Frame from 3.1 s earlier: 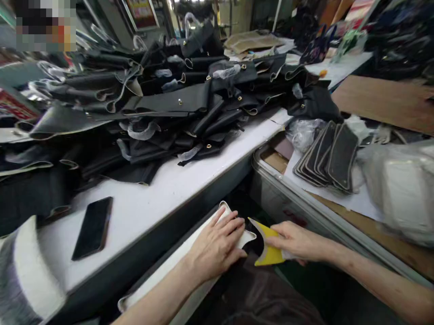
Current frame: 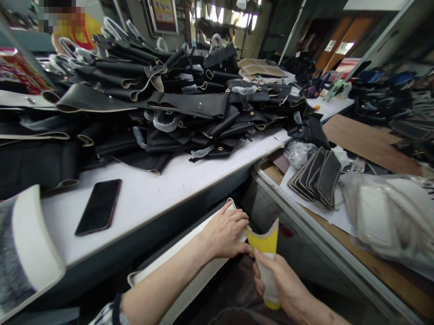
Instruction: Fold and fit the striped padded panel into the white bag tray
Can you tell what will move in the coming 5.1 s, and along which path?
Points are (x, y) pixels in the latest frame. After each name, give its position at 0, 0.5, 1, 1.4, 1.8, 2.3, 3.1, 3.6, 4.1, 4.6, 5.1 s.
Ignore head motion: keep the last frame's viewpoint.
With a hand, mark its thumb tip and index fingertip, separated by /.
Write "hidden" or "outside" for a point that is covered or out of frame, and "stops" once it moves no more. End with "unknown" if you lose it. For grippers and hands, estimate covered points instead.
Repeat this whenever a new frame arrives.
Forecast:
yellow scraper with taped handle: (267, 260) (261, 227) (239, 198) (243, 192) (219, 197) (244, 197) (237, 194) (238, 196) (240, 200) (241, 210) (247, 218)
black bag with white striped padded panel: (182, 266) (186, 259) (203, 253) (208, 246) (208, 242) (211, 243) (212, 239) (212, 241) (211, 243) (204, 251) (205, 256)
left hand: (255, 253)/(252, 226) (252, 250)/(250, 224) (222, 198)/(224, 195) (226, 199)/(228, 209) (226, 199)/(228, 210) (229, 204)/(227, 198) (230, 202)/(227, 205) (229, 201)/(223, 209) (230, 201)/(224, 210) (232, 201)/(227, 210) (229, 199)/(231, 205)
right hand: (254, 246)/(254, 264) (250, 224)/(247, 223) (232, 197)/(224, 207) (233, 195)/(232, 205) (229, 205)/(224, 220) (238, 196)/(245, 208) (220, 191)/(230, 193) (220, 192)/(230, 195) (222, 195)/(229, 199) (224, 196)/(234, 204) (236, 205)/(234, 203)

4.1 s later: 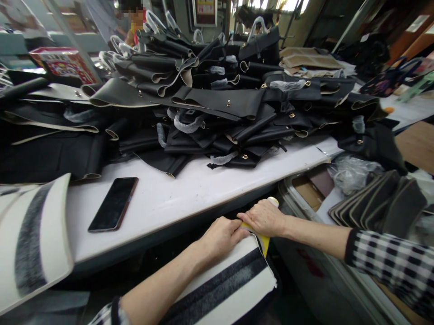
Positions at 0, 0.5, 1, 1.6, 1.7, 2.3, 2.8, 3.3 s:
yellow scraper with taped handle: (262, 230) (262, 244) (268, 255) (270, 252) (262, 240) (153, 273) (126, 288) (125, 297)
black bag with white striped padded panel: (217, 285) (208, 291) (210, 291) (217, 284) (210, 294) (195, 300) (180, 306) (171, 320)
left hand: (249, 232)/(240, 240) (252, 235)/(244, 241) (248, 229)/(249, 235) (250, 238)/(245, 233) (219, 233)/(214, 229) unknown
right hand: (239, 218)/(248, 222) (242, 221)/(252, 231) (256, 235)/(253, 229) (256, 231)/(261, 236) (252, 222)/(251, 217) (116, 272)/(153, 262) (75, 321)/(123, 284) outside/(122, 291)

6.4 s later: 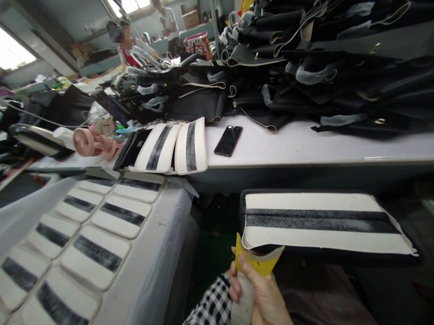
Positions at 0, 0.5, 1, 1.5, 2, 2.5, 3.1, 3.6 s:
yellow scraper with taped handle: (251, 275) (247, 272) (249, 270) (252, 268) (258, 268) (267, 270) (339, 264) (361, 214)
black bag with white striped padded panel: (322, 222) (322, 222) (322, 222) (325, 219) (327, 217) (340, 219) (327, 225) (307, 218)

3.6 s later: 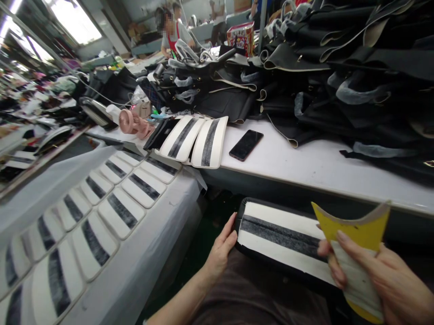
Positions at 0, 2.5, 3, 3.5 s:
yellow scraper with taped handle: (354, 257) (330, 163) stops

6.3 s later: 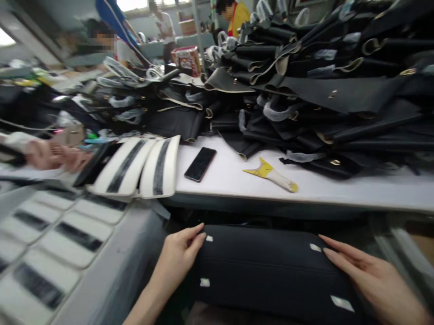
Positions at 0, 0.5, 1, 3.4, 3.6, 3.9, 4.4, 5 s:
black base panel with metal studs: (271, 269) (261, 263) (257, 269) (263, 271) (260, 265) (260, 271) (260, 271) (255, 268)
left hand: (204, 234)/(204, 225) (200, 234)/(203, 224) (202, 235)/(202, 227) (194, 261)/(190, 257) (195, 262)/(194, 255) (196, 269)/(216, 261) (230, 275)/(226, 270) (249, 270)/(246, 227)

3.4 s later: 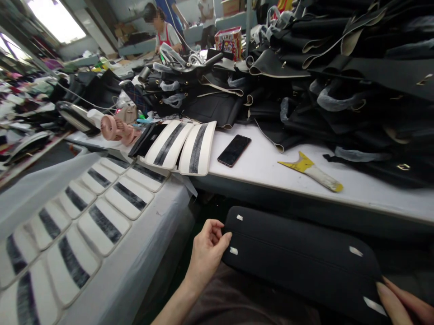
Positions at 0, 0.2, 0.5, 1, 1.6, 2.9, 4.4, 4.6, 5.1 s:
black base panel with metal studs: (298, 257) (294, 252) (295, 257) (294, 256) (286, 254) hidden hidden hidden hidden
left hand: (229, 232)/(224, 228) (230, 233)/(229, 227) (231, 238)/(250, 237) (264, 251)/(258, 247) (281, 253)/(282, 215) unknown

